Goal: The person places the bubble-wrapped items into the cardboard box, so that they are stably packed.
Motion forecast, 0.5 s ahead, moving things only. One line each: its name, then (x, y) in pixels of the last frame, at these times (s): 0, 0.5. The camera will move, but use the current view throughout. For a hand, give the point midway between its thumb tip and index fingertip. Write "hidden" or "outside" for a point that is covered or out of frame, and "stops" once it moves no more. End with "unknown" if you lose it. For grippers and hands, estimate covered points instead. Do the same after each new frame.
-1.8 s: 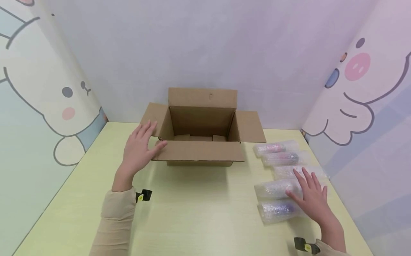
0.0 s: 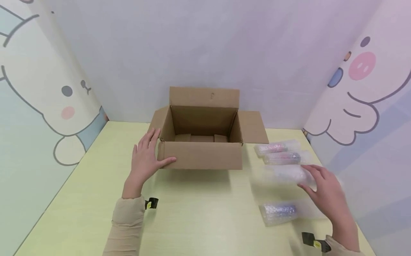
long white bubble-wrapped item: (297, 176) (291, 149)
right hand: (305, 178) (297, 150)

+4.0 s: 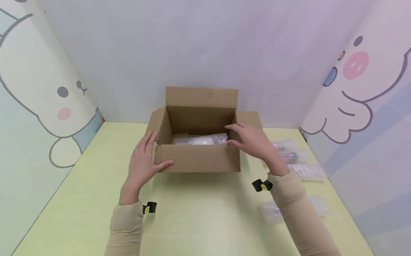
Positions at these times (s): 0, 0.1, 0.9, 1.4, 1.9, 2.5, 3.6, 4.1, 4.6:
pale pink bubble-wrapped item: (301, 172) (301, 172) (301, 172) (301, 172) (298, 171) (297, 172) (305, 157) (300, 136) (255, 116)
right hand: (227, 136) (233, 136) (267, 140) (286, 152) (301, 173) (299, 176) (311, 161) (305, 138) (260, 117)

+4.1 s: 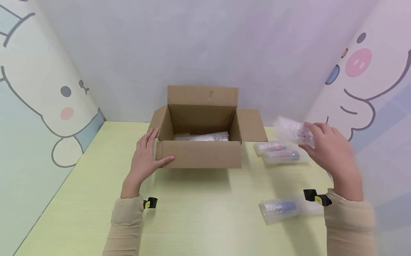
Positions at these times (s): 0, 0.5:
pale pink bubble-wrapped item: (301, 134) (256, 113)
right hand: (306, 136) (261, 115)

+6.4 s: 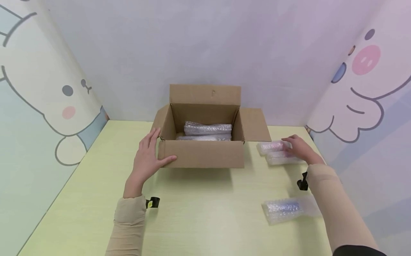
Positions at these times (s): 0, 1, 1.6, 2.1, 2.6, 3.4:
pink and teal bubble-wrapped item: (279, 147) (279, 149) (279, 150) (285, 139) (287, 116) (234, 110)
right hand: (286, 145) (286, 150) (286, 152) (289, 140) (297, 118) (246, 113)

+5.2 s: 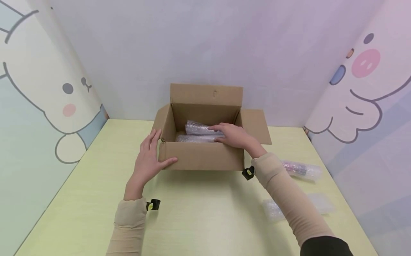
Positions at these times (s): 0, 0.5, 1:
right hand: (211, 135) (214, 133) (231, 122)

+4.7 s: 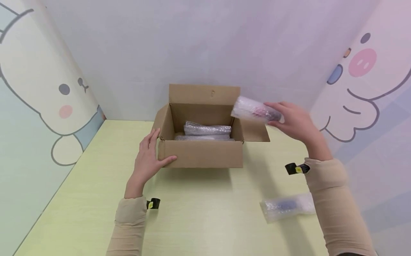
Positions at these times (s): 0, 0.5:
pink and gray bubble-wrapped item: (258, 112) (220, 114)
right hand: (269, 114) (230, 115)

